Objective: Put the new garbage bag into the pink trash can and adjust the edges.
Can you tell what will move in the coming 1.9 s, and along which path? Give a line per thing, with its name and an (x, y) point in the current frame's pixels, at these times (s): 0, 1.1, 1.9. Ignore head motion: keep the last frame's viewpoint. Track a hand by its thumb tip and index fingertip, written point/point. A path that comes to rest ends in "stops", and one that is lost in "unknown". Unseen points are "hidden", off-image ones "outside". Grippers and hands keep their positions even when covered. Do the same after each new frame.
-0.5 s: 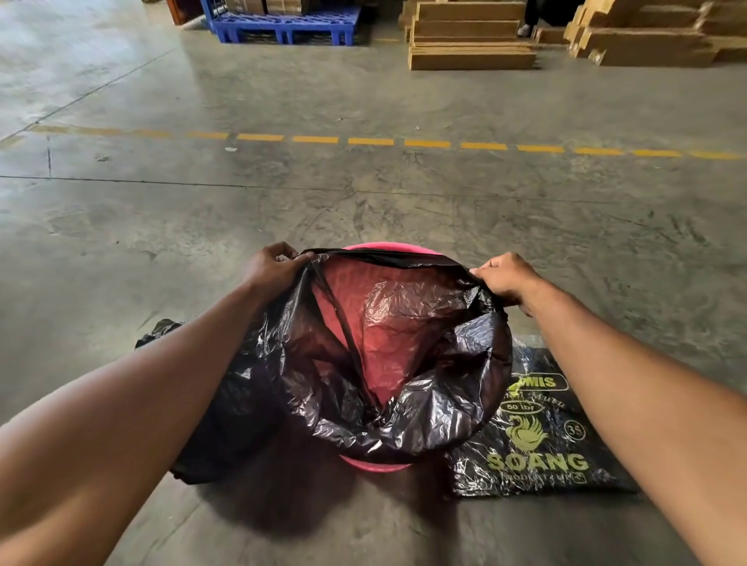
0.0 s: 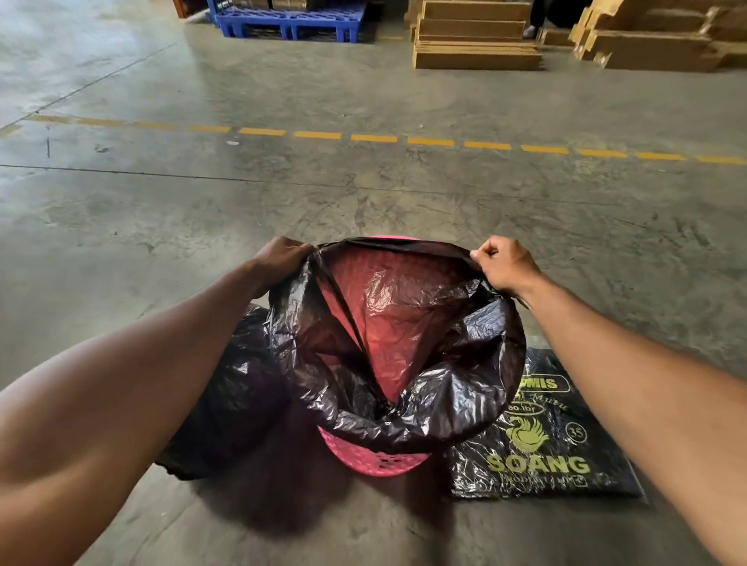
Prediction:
black garbage bag liner: (397, 344) (390, 356) (353, 333)
pink trash can: (389, 357) (386, 362) (353, 345)
left hand: (313, 248)/(316, 265) (295, 273)/(289, 295) (255, 291)/(261, 295)
right hand: (472, 253)/(478, 262) (502, 287)/(500, 329) (452, 322)/(456, 339)

